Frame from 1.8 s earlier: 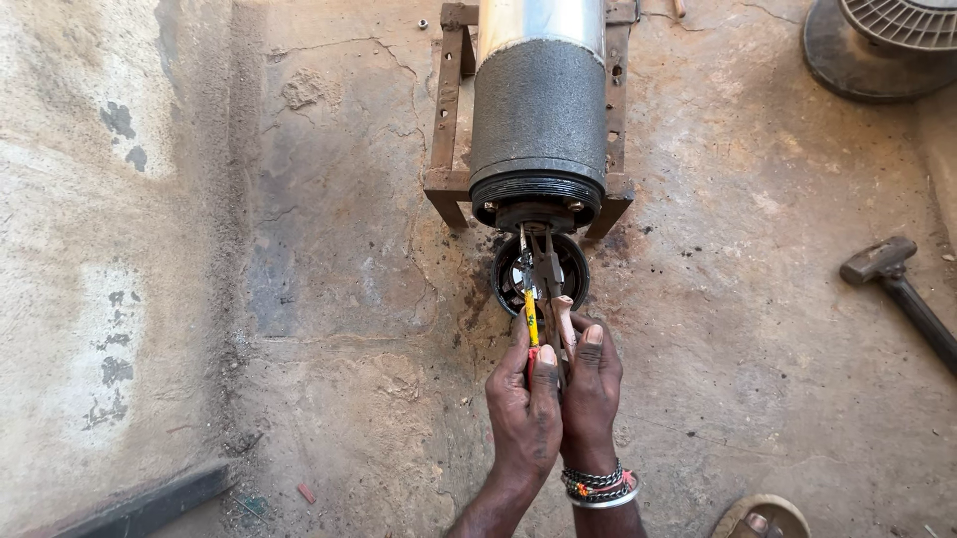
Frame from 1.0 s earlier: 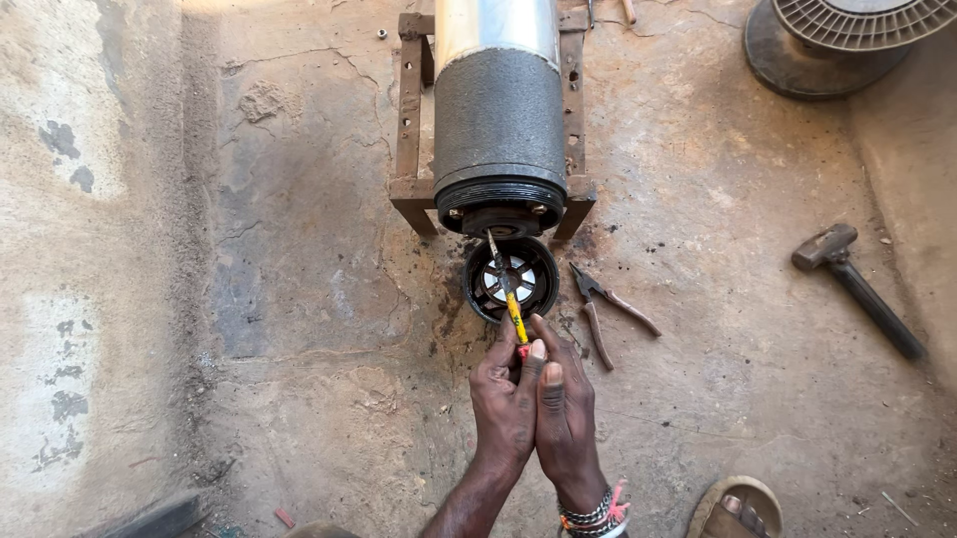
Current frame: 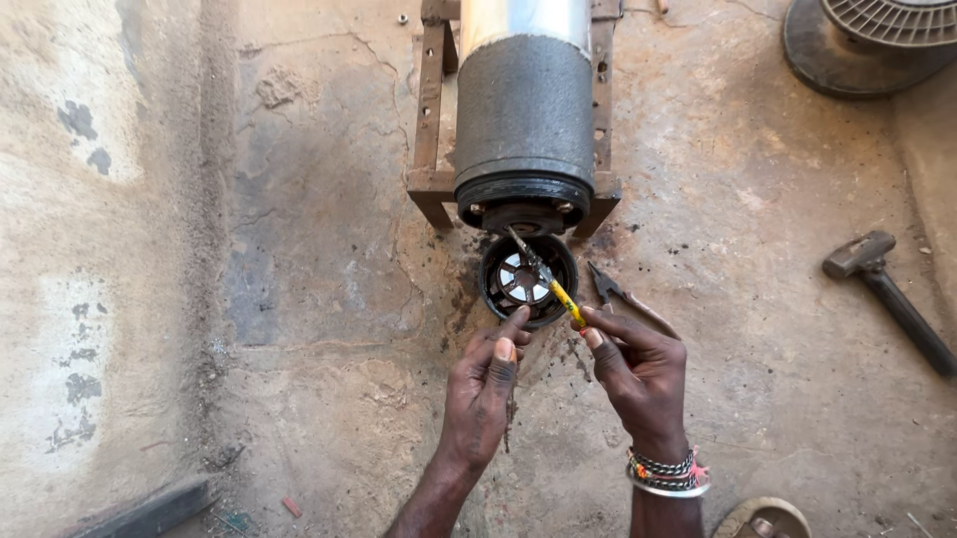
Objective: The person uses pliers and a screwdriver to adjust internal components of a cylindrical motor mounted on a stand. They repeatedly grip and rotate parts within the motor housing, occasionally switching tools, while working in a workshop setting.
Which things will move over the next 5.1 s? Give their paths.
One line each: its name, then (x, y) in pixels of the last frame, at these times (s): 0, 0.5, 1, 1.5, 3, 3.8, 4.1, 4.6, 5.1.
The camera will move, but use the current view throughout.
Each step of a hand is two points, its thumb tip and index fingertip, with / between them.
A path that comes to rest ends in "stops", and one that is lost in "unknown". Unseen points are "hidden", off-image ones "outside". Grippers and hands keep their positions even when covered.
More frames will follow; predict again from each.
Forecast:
screwdriver with red handle and yellow shaft: (571, 308) (592, 287) (568, 296) (539, 337) (455, 340) (460, 343) stops
circlip pliers with pinkish-brown handles: (621, 303) (621, 303) (621, 303) (621, 303) (632, 301) (539, 313) stops
left hand: (507, 344)/(523, 314) (496, 265)/(440, 196) (504, 221)/(485, 141) (556, 351)/(547, 340) (480, 367)/(457, 328) (490, 368)/(465, 330) stops
right hand: (588, 335)/(584, 314) (609, 302)/(600, 291) (590, 321)/(581, 309) (568, 384)/(563, 362) (626, 325)/(608, 297) (541, 334)/(532, 311) stops

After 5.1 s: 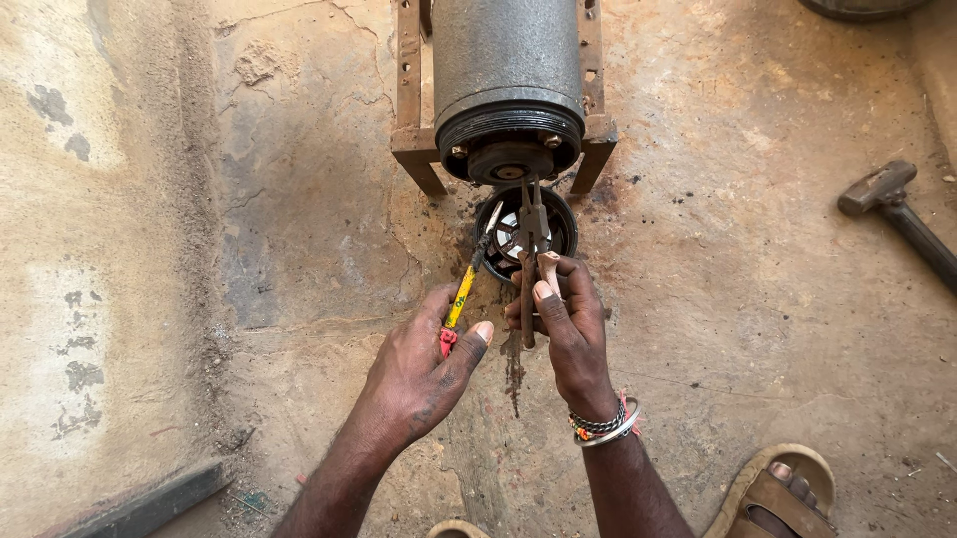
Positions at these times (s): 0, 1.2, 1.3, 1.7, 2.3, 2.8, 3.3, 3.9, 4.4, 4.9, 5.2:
screwdriver with red handle and yellow shaft: (458, 305) (465, 306) (467, 307) (476, 306) (474, 295) (473, 292) (474, 290) (481, 288) (507, 278) (522, 280) (526, 279)
left hand: (487, 327)/(460, 290) (494, 328)/(465, 291) (495, 328)/(467, 292) (497, 324)/(474, 297) (500, 313)/(482, 308) (503, 312)/(480, 307) (504, 315)/(480, 306) (508, 310)/(488, 305) (530, 281)/(532, 292) (542, 269)/(548, 282) (548, 263)/(554, 277)
right hand: (541, 282)/(536, 260) (553, 295)/(535, 260) (557, 292)/(536, 260) (544, 279)/(523, 264) (531, 298)/(542, 252) (528, 305)/(541, 259) (530, 299)/(543, 253) (535, 297)/(537, 256) (536, 289)/(533, 257) (545, 294)/(554, 253) (552, 315)/(568, 270)

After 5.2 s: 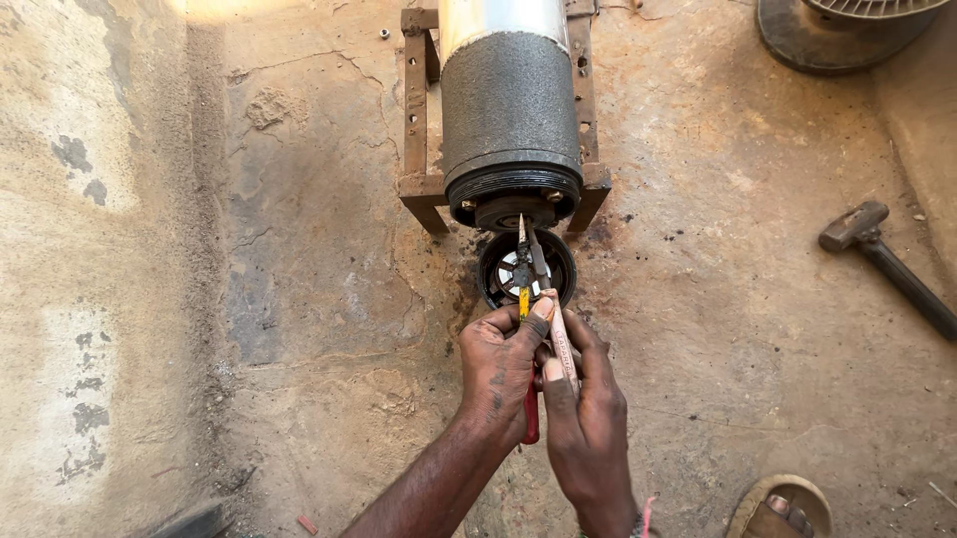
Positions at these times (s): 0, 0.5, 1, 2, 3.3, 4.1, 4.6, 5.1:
screwdriver with red handle and yellow shaft: (525, 323) (491, 341) (503, 333) (506, 328) (537, 326) (562, 299) (563, 291) (553, 296)
circlip pliers with pinkish-brown handles: (550, 303) (544, 304) (547, 302) (551, 300) (577, 295) (631, 295) (459, 385) (453, 325)
left hand: (545, 307)/(552, 320) (494, 332)/(514, 327) (503, 330)/(520, 312) (505, 319)/(529, 306) (533, 301)/(553, 322) (555, 281)/(570, 275) (560, 279)/(557, 268) (554, 278)/(565, 281)
right hand: (553, 359)/(565, 313) (556, 345)/(562, 312) (556, 343)/(563, 312) (560, 341)/(566, 310) (606, 334)/(596, 303) (636, 378)/(634, 266) (459, 371)/(454, 356) (431, 316)/(456, 305)

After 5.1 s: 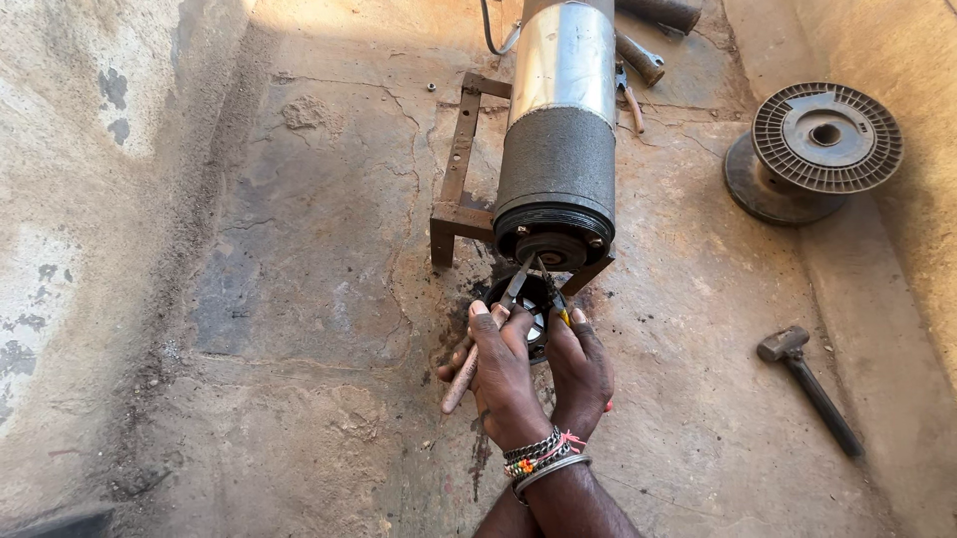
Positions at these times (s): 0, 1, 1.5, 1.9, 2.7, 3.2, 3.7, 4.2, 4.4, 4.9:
screwdriver with red handle and yellow shaft: (570, 329) (568, 325) (569, 322) (571, 329) (576, 323) (568, 322) (574, 318) (572, 319) (570, 334) (586, 384)
circlip pliers with pinkish-brown handles: (489, 326) (477, 317) (471, 299) (456, 265) (460, 236) (453, 256) (461, 258) (461, 258) (456, 255) (461, 247)
left hand: (578, 310)/(580, 319) (572, 311)/(575, 317) (571, 312)/(574, 315) (570, 312)/(571, 311) (576, 305)/(579, 306) (574, 304)/(576, 299) (577, 306)/(577, 300) (586, 318)/(583, 304) (578, 334)/(573, 317) (444, 396)/(435, 376)
right hand: (477, 310)/(491, 311) (460, 298)/(491, 302) (464, 275)/(479, 287) (462, 233)/(457, 247) (476, 207)/(451, 219) (457, 227)/(461, 242) (459, 233)/(463, 240) (458, 231)/(461, 242) (463, 220)/(451, 236) (461, 220)/(467, 229)

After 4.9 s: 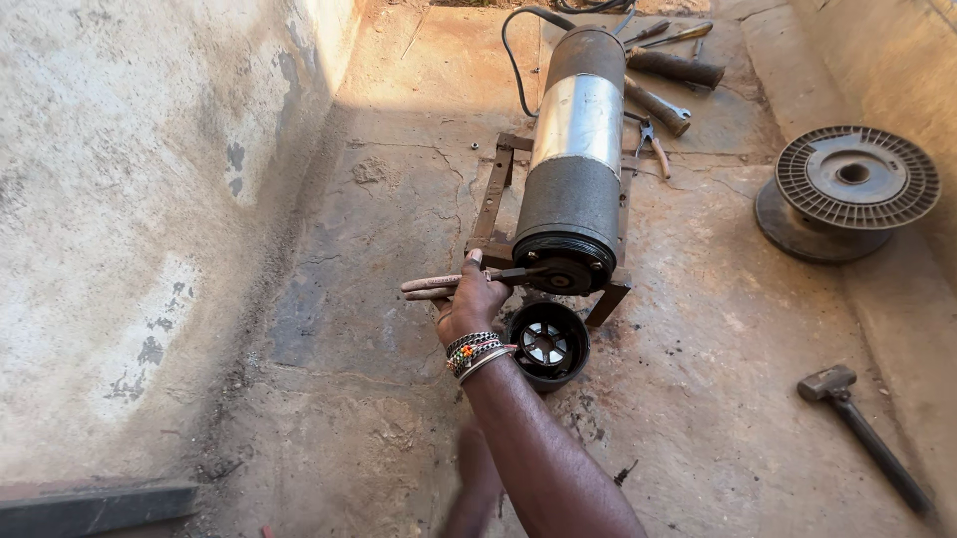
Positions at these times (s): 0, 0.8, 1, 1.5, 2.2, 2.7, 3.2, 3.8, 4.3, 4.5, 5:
screwdriver with red handle and yellow shaft: (585, 406) (609, 492) (609, 492) (596, 493) (528, 356) (521, 340) (516, 338) (498, 309) (487, 311) (495, 305) (496, 299)
left hand: (458, 413)/(452, 396) (454, 287)/(448, 272) (448, 279)/(445, 274) (443, 277)/(432, 286) (443, 276)/(433, 285) (443, 273)/(432, 279) (444, 271)/(434, 272) (446, 276)/(439, 280) (444, 278)/(445, 272) (447, 282)/(445, 279) (451, 257)/(448, 262)
right hand: (474, 257)/(482, 268) (477, 256)/(472, 272) (486, 301)/(495, 311) (584, 471)/(606, 464) (522, 367)/(501, 382) (510, 353)/(493, 363) (505, 346)/(492, 357) (490, 300)/(477, 305) (485, 298)/(467, 304) (491, 290)/(481, 291) (492, 289)/(487, 286)

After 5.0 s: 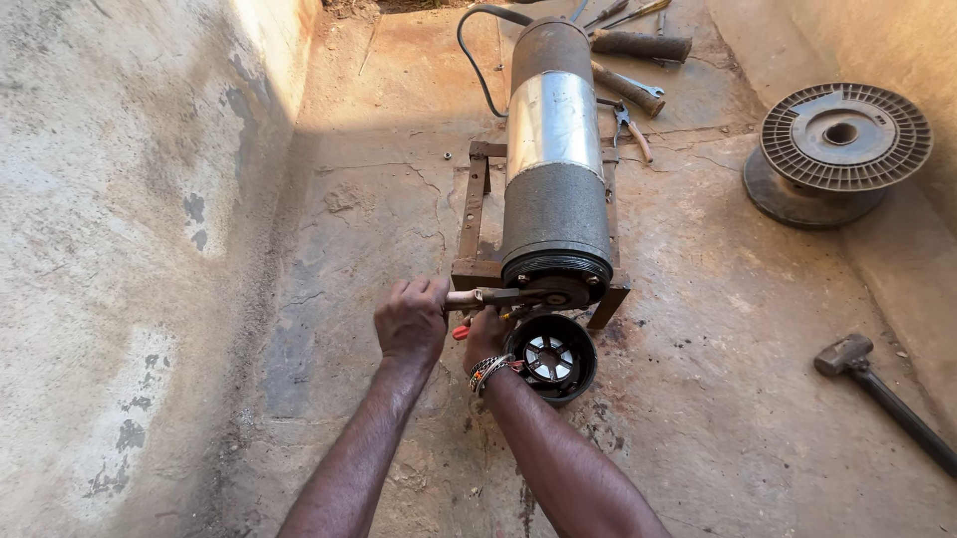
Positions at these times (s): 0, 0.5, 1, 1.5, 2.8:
screwdriver with red handle and yellow shaft: (495, 318) (523, 339) (648, 395) (613, 427) hidden
circlip pliers with pinkish-brown handles: (474, 299) (498, 302) (576, 358) (561, 417) (695, 388)
left hand: (438, 286)/(437, 292) (473, 293)/(468, 302) (540, 359)/(535, 356) (552, 449)/(544, 426) (589, 291)/(514, 292)
right hand: (490, 302)/(485, 299) (532, 315)/(520, 316) (625, 378)/(624, 383) (615, 402)/(596, 390) (513, 232)/(505, 197)

